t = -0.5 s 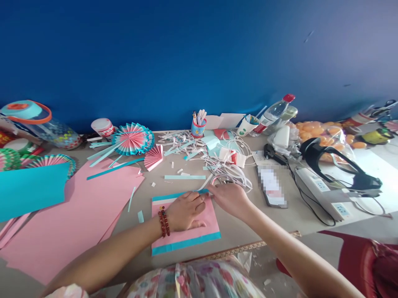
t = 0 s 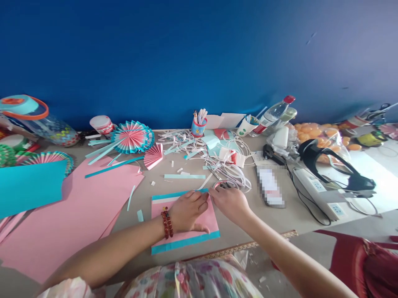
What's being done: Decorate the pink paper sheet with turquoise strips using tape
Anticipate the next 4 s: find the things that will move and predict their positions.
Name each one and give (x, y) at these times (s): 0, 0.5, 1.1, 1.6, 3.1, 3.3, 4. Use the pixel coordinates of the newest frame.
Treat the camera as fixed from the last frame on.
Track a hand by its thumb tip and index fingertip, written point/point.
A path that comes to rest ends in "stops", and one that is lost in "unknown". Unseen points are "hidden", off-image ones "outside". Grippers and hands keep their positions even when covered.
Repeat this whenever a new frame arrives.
white tape roll: (224, 187) (234, 193) (230, 209) (217, 217) (232, 217) stops
left hand: (210, 234)/(207, 204) (210, 238)/(208, 204) (202, 203)/(201, 205) (202, 210)/(197, 214) (151, 241)/(147, 253) (151, 242)/(149, 252) (151, 243)/(151, 250)
right hand: (216, 195)/(214, 195) (228, 200)/(223, 198) (231, 208)/(224, 206) (212, 217)/(205, 214) (228, 229)/(224, 229) (225, 227)/(225, 230) (224, 225)/(226, 230)

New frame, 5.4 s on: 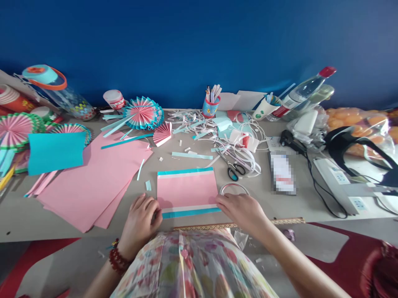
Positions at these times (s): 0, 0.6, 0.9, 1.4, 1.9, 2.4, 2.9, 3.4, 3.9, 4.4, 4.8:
white tape roll: (234, 193) (234, 192) (235, 192) (234, 191) (234, 191) (235, 190) (240, 197) (241, 200) (240, 200) (242, 203) (259, 210)
left hand: (158, 210)/(157, 214) (158, 210)/(157, 213) (159, 209)/(157, 214) (149, 209)/(152, 204) (205, 216)/(211, 213) (205, 218)/(214, 213) (208, 218)/(212, 213) (206, 219)/(213, 213) (209, 228)/(217, 213) (212, 236)/(220, 213) (210, 235)/(215, 214)
right hand: (221, 202)/(220, 202) (221, 200)/(217, 201) (221, 200)/(217, 200) (220, 200)/(218, 201) (219, 200)/(220, 202) (229, 203)/(223, 194) (228, 205)/(226, 203) (227, 207)/(226, 208) (226, 206)/(226, 208) (228, 210)/(224, 207) (248, 217)/(241, 210)

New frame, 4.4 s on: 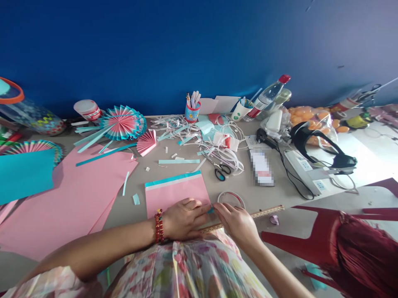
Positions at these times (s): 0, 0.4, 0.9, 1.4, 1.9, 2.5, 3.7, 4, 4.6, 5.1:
white tape roll: (231, 202) (245, 206) (237, 201) (231, 197) (220, 188) (211, 144) (210, 125) stops
left hand: (207, 240)/(212, 215) (204, 239)/(207, 216) (209, 240)/(213, 212) (210, 236)/(213, 208) (213, 224)/(216, 204) (170, 184)/(173, 187) (157, 210)/(158, 188) (163, 225)/(163, 193) (151, 223)/(152, 198) (149, 221)/(151, 191)
right hand: (218, 210)/(215, 208) (237, 215)/(230, 209) (235, 205)/(231, 197) (233, 204)/(228, 197) (228, 197)/(225, 185) (214, 152)/(206, 144) (202, 175)/(195, 167) (176, 188)/(170, 175) (180, 186)/(172, 175) (179, 188)/(177, 178)

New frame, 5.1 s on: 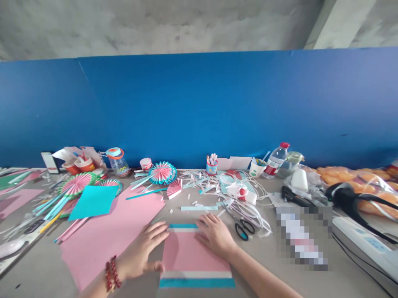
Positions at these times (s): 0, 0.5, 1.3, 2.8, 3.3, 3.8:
small pink pleated paper fan: (174, 189) (178, 185) (179, 187) (183, 181) stops
left hand: (164, 266)/(171, 230) (180, 191)/(184, 188) (181, 191)/(183, 193) (182, 209)/(187, 203) (176, 207)/(179, 197) (176, 253)/(188, 235)
right hand: (196, 236)/(195, 225) (201, 230)/(197, 227) (202, 226)/(201, 230) (220, 189)/(224, 187) (228, 192)/(230, 191) (242, 197)/(244, 199)

